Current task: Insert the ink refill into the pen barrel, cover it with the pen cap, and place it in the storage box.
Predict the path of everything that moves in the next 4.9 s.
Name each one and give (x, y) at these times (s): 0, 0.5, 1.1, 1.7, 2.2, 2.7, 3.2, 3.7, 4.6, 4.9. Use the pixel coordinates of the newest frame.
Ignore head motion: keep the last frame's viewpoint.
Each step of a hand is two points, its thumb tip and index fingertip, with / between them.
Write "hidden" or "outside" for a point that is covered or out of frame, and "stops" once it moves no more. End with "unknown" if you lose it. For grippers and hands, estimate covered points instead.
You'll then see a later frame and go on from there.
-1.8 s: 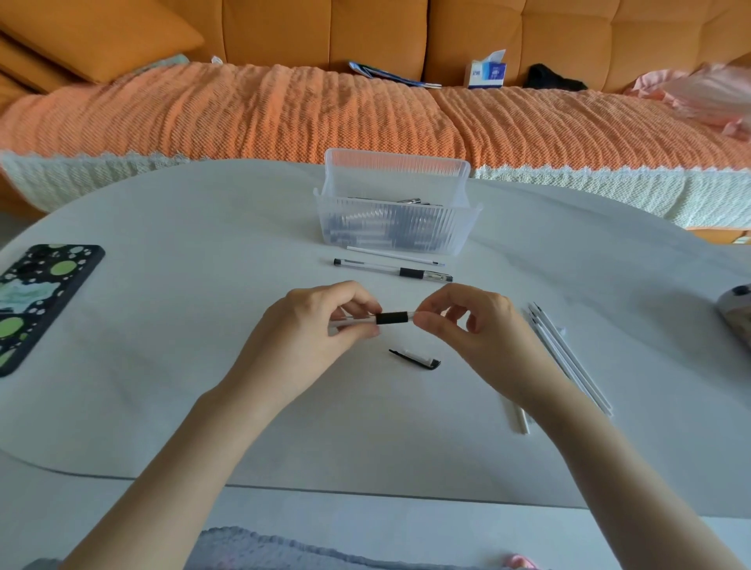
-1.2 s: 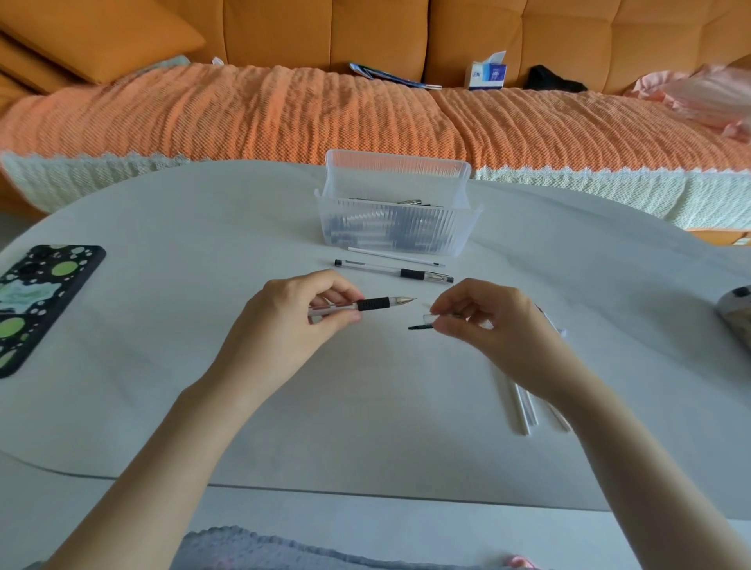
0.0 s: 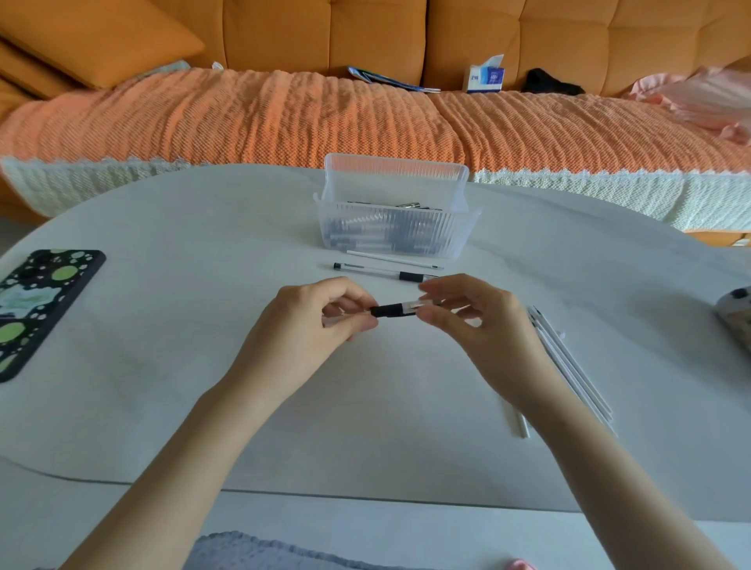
clear pen with black grip: (368, 311) (389, 180) hidden hidden hidden hidden hidden hidden hidden hidden
clear pen cap with black clip: (414, 308) (430, 179) hidden hidden hidden hidden hidden hidden hidden hidden
clear pen with black grip: (390, 274) (390, 274) (390, 274) (389, 280) (391, 312) (363, 333) (322, 325) (339, 331) (354, 326) (354, 325)
clear pen cap with black clip: (431, 277) (431, 277) (431, 277) (430, 284) (435, 313) (423, 325) (438, 314) (419, 353) stops
silver pen tip cone: hidden hidden hidden hidden hidden hidden (387, 310) (400, 324) (415, 319) (415, 318)
left hand: (373, 323)/(374, 314) (390, 182)/(401, 169) (421, 196)/(430, 199) (391, 283)/(401, 267) (395, 308)/(404, 311) (409, 332)/(410, 328) (388, 317)/(380, 312) (386, 334)/(374, 323) (387, 339)/(377, 309) (397, 336)/(384, 312)
right hand: (420, 304)/(419, 292) (437, 311)/(429, 309) (438, 308)/(431, 310) (436, 309)/(429, 311) (431, 309)/(429, 308) (416, 325)/(415, 332) (439, 311)/(440, 317) (406, 333)/(405, 311) (413, 323)/(413, 326) (412, 323)/(413, 325)

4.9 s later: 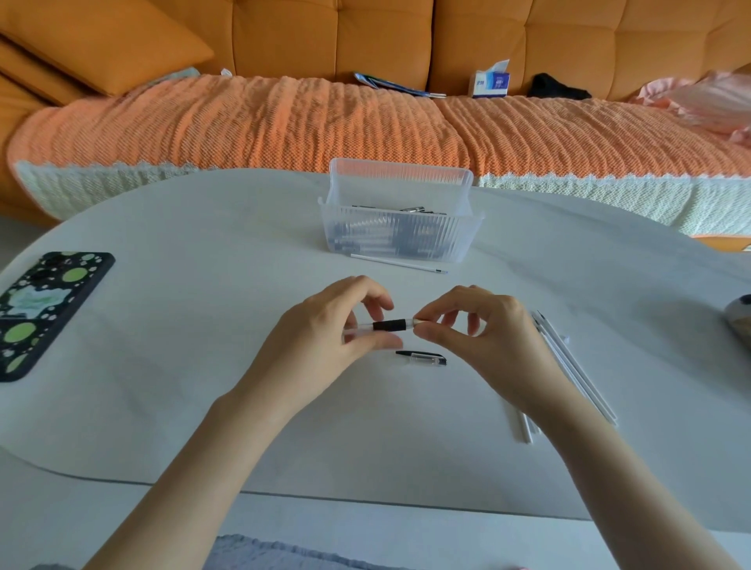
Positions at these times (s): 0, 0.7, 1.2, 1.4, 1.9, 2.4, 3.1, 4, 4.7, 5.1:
clear pen with black grip: (357, 328) (356, 324) (352, 324) (341, 322) (318, 315) (283, 300) (305, 303) (361, 324) (355, 321) (345, 313)
white ink refill: hidden hidden (413, 318) (406, 314) (400, 307) (415, 297) (374, 298) (459, 295) (514, 371) hidden
left hand: (399, 339)/(387, 315) (391, 333)/(388, 321) (384, 324)/(391, 309) (375, 321)/(384, 315) (344, 311)/(356, 310) (312, 296)/(316, 300) (346, 308)/(341, 317) (412, 330)/(403, 322) (379, 320)/(383, 323) (371, 312)/(375, 313)
right hand: (415, 326)/(416, 329) (415, 322)/(418, 310) (424, 317)/(426, 323) (438, 310)/(439, 314) (454, 302)/(453, 303) (463, 298)/(464, 298) (452, 314)/(451, 316) (471, 286)/(461, 290) (521, 322)/(532, 334) (457, 268)/(446, 258)

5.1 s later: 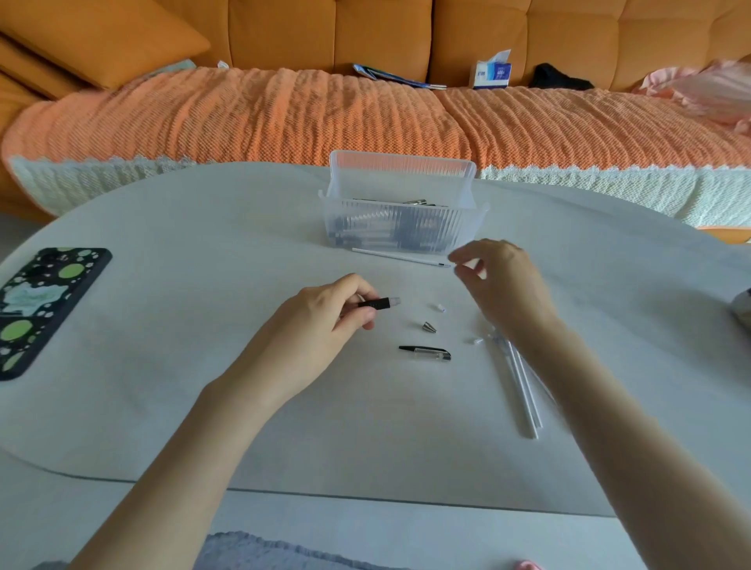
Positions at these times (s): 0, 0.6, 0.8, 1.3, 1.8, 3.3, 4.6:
clear pen with black grip: (347, 308) (329, 296) (320, 287) (312, 280) (310, 280) (312, 284) (336, 326)
white ink refill: (401, 257) (398, 237) (405, 264) (421, 273) (423, 278) (424, 281) (391, 318)
left hand: (373, 307)/(377, 308) (357, 299)/(359, 295) (346, 288)/(349, 282) (336, 280)/(343, 274) (335, 281)/(342, 275) (341, 289)/(348, 278) (399, 329)/(400, 314)
right hand: (461, 262)/(450, 252) (449, 256)/(444, 260) (460, 283)/(457, 286) (475, 291)/(472, 291) (480, 290)/(476, 291) (482, 289)/(477, 290) (415, 315)/(409, 321)

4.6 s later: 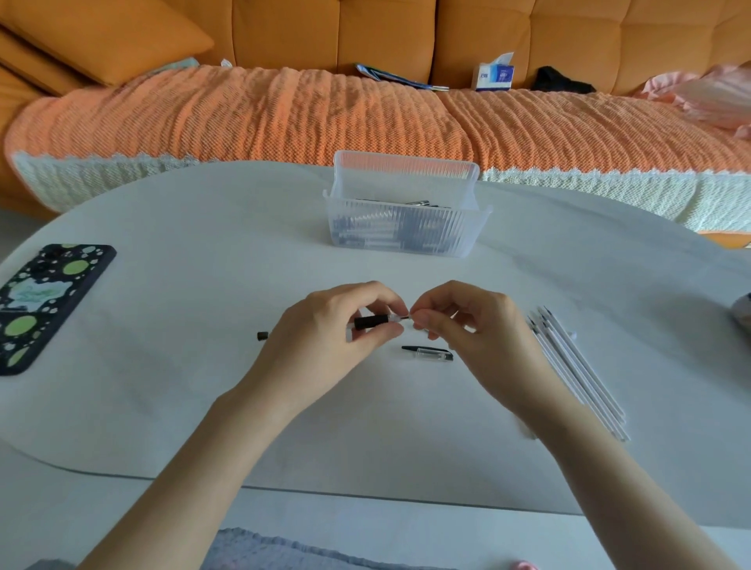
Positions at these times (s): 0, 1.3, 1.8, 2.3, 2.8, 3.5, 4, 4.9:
clear pen with black grip: (340, 326) (338, 325) (335, 330) (311, 330) (324, 324) (336, 326) (338, 323) (347, 326)
silver pen tip cone: (430, 329) (430, 329) (430, 329) (430, 329) (430, 329) (430, 329) (432, 312) (405, 321)
left hand: (403, 329)/(404, 314) (402, 317)/(405, 329) (400, 323)/(402, 335) (385, 321)/(384, 337) (386, 321)/(386, 324) (387, 327)/(397, 318) (388, 327)/(386, 317) (401, 334)/(401, 322)
right hand: (418, 315)/(413, 321) (413, 321)/(413, 330) (411, 326)/(409, 333) (442, 315)/(439, 319) (467, 334)/(460, 332) (428, 330)/(427, 318) (430, 313)/(432, 310) (408, 321)/(406, 329)

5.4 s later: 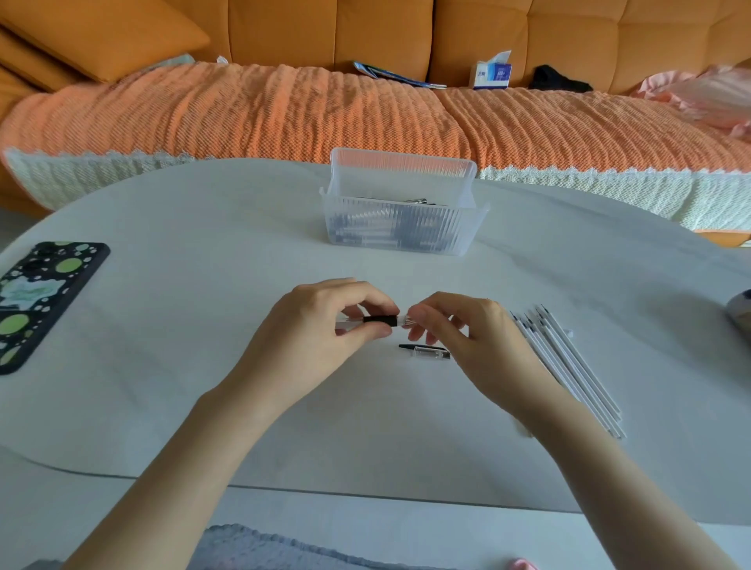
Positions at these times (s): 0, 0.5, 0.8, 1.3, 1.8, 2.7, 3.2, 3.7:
clear pen with black grip: (349, 323) (350, 320) (350, 319) (352, 320) (340, 305) (358, 318) (370, 321) (362, 306)
clear pen cap with black clip: (426, 350) (426, 350) (426, 350) (426, 350) (426, 350) (426, 313) (421, 320) (414, 303)
silver pen tip cone: (408, 321) (411, 319) (410, 318) (412, 323) (400, 300) hidden hidden hidden
left hand: (390, 330)/(396, 318) (391, 329)/(396, 316) (390, 330)/(394, 318) (387, 328)/(395, 324) (368, 307)/(373, 299) (382, 324)/(392, 316) (379, 326)/(391, 328) (374, 313)/(379, 301)
right hand: (410, 311)/(402, 329) (412, 306)/(404, 315) (402, 313)/(406, 331) (409, 319)/(411, 329) (423, 361)/(423, 341) (427, 315)/(422, 312) (422, 321)/(416, 318) (436, 288)/(429, 280)

